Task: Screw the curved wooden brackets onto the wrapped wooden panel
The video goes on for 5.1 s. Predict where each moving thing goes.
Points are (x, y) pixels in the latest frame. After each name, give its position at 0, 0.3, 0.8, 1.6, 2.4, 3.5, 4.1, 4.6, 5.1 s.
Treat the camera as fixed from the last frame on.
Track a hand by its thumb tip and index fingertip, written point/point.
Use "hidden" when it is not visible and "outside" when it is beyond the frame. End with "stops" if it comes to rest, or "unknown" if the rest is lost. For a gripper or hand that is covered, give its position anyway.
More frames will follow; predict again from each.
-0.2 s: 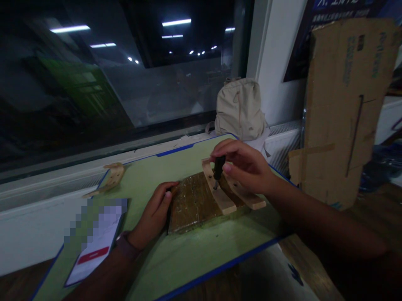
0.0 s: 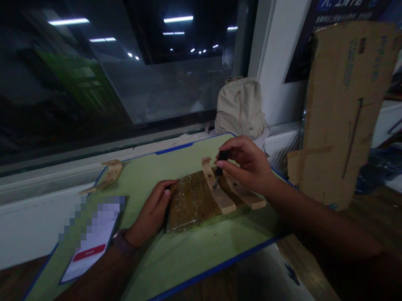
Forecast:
right hand: (217, 166)/(219, 154) (221, 167)/(214, 158) (219, 166)/(214, 154) (221, 163)/(209, 151) (218, 165)/(214, 152) (226, 163)/(208, 143) (223, 159)/(214, 151) (217, 160)/(218, 147) (217, 162)/(212, 148)

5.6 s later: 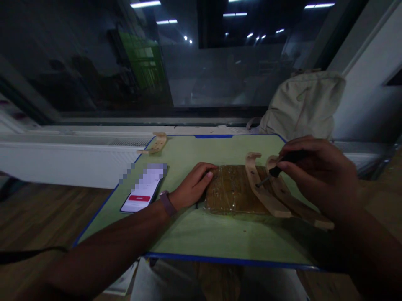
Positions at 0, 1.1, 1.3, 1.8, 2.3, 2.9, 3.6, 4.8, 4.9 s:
right hand: (277, 163)/(284, 147) (279, 164)/(288, 149) (277, 161)/(298, 150) (281, 160)/(287, 146) (286, 168)/(279, 150) (283, 168)/(275, 148) (280, 163)/(279, 146) (285, 159)/(278, 142) (282, 155)/(280, 141)

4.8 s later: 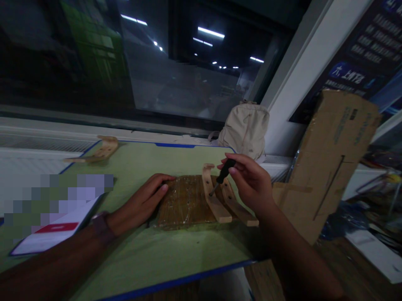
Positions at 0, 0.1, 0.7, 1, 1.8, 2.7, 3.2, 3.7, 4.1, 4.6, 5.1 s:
right hand: (229, 170)/(225, 155) (228, 166)/(227, 154) (228, 167)/(231, 167) (230, 171)/(224, 162) (227, 178)/(223, 163) (228, 172)/(234, 163) (232, 174)/(227, 171) (229, 176)/(229, 159) (229, 173)/(224, 152) (227, 172)/(225, 157) (226, 173)/(224, 156)

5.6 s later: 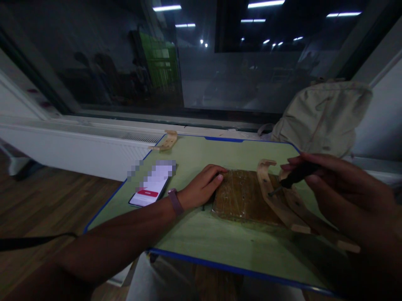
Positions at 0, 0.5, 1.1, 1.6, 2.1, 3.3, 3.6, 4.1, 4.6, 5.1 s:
black-handled screwdriver: (290, 181) (291, 179) (293, 177) (293, 180) (294, 178) (299, 182) (301, 182) (300, 183) (296, 181) (296, 180)

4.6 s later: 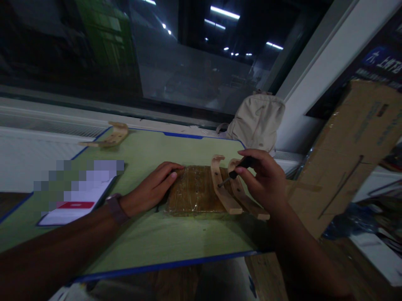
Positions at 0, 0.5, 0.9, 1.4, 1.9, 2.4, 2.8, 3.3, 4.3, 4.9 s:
right hand: (235, 170)/(237, 152) (238, 170)/(236, 151) (236, 170)/(237, 151) (237, 172)/(235, 157) (233, 172)/(239, 155) (233, 171)/(236, 153) (245, 167)/(238, 152) (239, 166)/(237, 154) (243, 173)/(238, 148) (241, 171)/(238, 153)

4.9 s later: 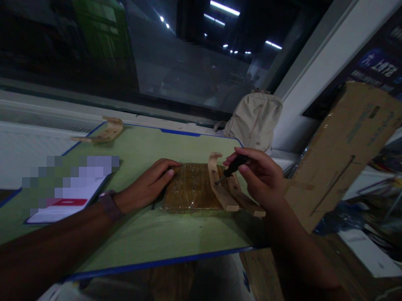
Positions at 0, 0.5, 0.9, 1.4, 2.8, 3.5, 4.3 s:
left hand: (176, 170)/(181, 168) (175, 170)/(181, 168) (175, 181)/(181, 168) (173, 184)/(182, 166) (181, 154)/(183, 157) (190, 152)/(191, 165) (186, 153)/(191, 165)
right hand: (237, 168)/(235, 150) (237, 166)/(238, 148) (234, 168)/(235, 151) (234, 169)/(234, 149) (232, 162)/(230, 149) (215, 162)/(217, 161) (229, 171)/(220, 164)

